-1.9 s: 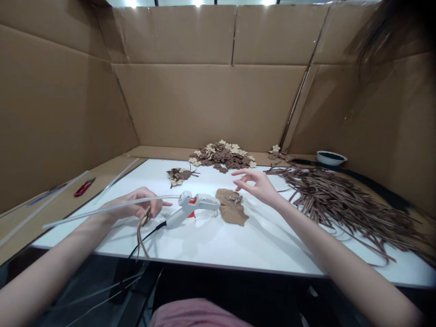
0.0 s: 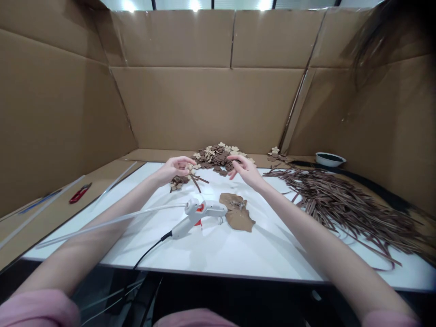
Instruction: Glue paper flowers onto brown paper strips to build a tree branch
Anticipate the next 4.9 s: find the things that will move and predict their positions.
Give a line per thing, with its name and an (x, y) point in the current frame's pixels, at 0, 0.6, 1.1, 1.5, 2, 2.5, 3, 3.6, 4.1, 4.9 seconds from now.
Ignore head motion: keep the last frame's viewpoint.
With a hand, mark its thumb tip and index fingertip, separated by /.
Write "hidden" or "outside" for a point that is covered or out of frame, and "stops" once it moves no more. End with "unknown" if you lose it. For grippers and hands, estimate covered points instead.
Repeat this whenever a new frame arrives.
beige paper flower with brown stem: (193, 170) (205, 170) (210, 172) (214, 173) (214, 175) (223, 178) (237, 160) (227, 171) (216, 178) (213, 177)
small brown paper piece: hidden hidden hidden hidden hidden (210, 179) (206, 193) (211, 197) stops
left hand: (191, 173)/(195, 165) (207, 174)/(205, 166) (209, 173)/(204, 169) (214, 178)/(211, 176) (213, 177)/(212, 179) (209, 179)/(208, 180) (207, 192)/(206, 191) (211, 188)/(212, 188) (216, 181)/(218, 169) (212, 180)/(211, 170)
right hand: (230, 161)/(227, 159) (206, 177)/(208, 177) (213, 177)/(216, 177) (213, 179)/(216, 180) (215, 181)/(218, 181) (226, 182)/(229, 181) (241, 164)/(241, 163) (231, 174)/(231, 174) (219, 184)/(220, 183) (219, 184)/(221, 185)

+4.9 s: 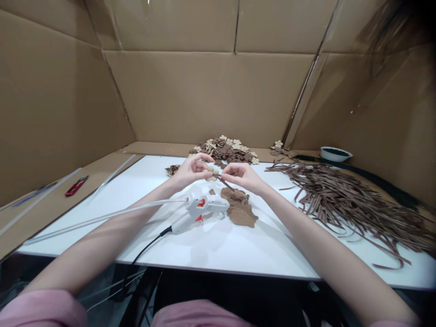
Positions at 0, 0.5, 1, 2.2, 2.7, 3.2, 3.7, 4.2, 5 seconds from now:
beige paper flower with brown stem: (215, 171) (215, 176) (211, 166) (185, 168) hidden hidden hidden hidden hidden
beige paper flower: hidden hidden hidden hidden (226, 171) (228, 172) (210, 170) (204, 172) (203, 172)
left hand: (214, 174)/(212, 163) (217, 177)/(217, 166) (209, 166)/(208, 156) (192, 164)/(192, 162) (199, 169)/(201, 167) (202, 171)/(203, 169) (208, 174)/(210, 164) (207, 170)/(205, 169) (207, 170)/(205, 170)
right hand: (221, 178)/(223, 180) (217, 176)/(220, 180) (223, 168)/(224, 168) (225, 169)/(224, 167) (228, 172)/(223, 168) (232, 176)/(226, 174) (212, 174)/(212, 167) (255, 170)/(249, 163) unknown

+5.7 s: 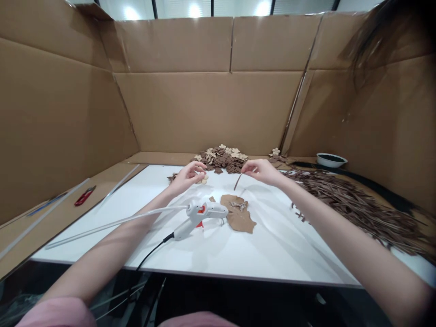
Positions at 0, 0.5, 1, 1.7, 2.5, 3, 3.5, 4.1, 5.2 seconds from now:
brown paper strip: (239, 177) (212, 176) (212, 180) (214, 186) (212, 185) (211, 186) (211, 185) (214, 188) (214, 190)
left hand: (206, 176)/(206, 168) (208, 173)/(209, 171) (211, 178)/(211, 176) (211, 176)/(210, 179) (210, 175)/(207, 178) (211, 175)/(207, 178) (210, 174)/(206, 177) (212, 176)/(208, 179) (210, 175)/(210, 168)
right hand: (246, 173)/(243, 174) (212, 174)/(215, 169) (209, 176)/(214, 172) (208, 183)/(212, 175) (211, 185)/(213, 180) (208, 187)/(211, 189) (209, 186)/(213, 191) (209, 182)/(212, 184) (208, 184)/(211, 187)

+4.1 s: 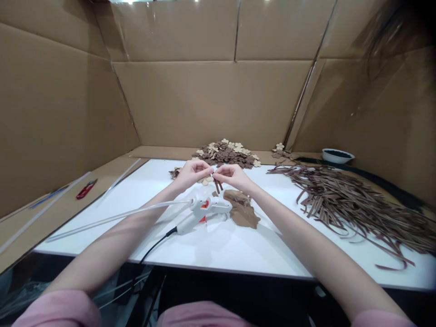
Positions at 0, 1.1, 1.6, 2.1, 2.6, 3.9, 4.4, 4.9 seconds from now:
beige paper flower: (206, 181) (208, 176) (212, 171) (213, 169) (214, 168) stops
left hand: (216, 171)/(211, 174) (214, 169)/(213, 162) (212, 175)/(213, 160) (212, 170)/(213, 161) (215, 171)/(218, 168) stops

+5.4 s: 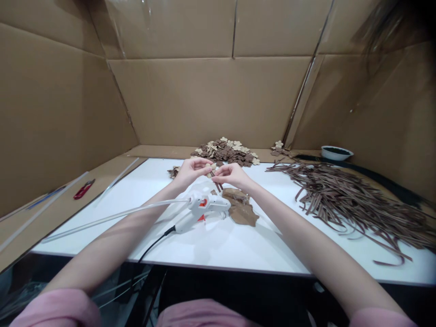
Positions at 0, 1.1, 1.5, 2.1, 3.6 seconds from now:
right hand: (211, 181)/(215, 180) (210, 183)/(214, 184) (210, 183)/(214, 183) (212, 177)/(214, 178) (211, 178)/(215, 165)

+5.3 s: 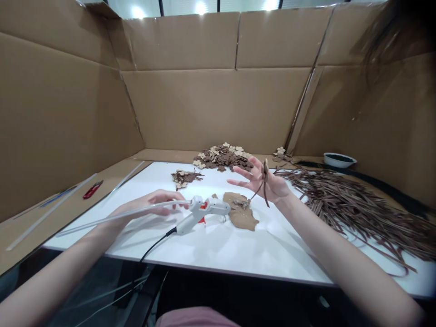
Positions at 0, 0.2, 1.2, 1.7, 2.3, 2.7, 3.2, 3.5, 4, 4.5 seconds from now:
white hot glue gun: (202, 210) (200, 208) (190, 200) (193, 205) (192, 205) (192, 206) (190, 207) stops
beige paper flower: (265, 168) (265, 171) (253, 175) (235, 190) (235, 192) stops
brown paper strip: (263, 187) (264, 189) (251, 191) (238, 206) (238, 207) stops
right hand: (258, 165)/(242, 162) (265, 174)/(251, 168) (252, 183)/(250, 179) (234, 197)/(234, 191) (233, 201)/(232, 194) stops

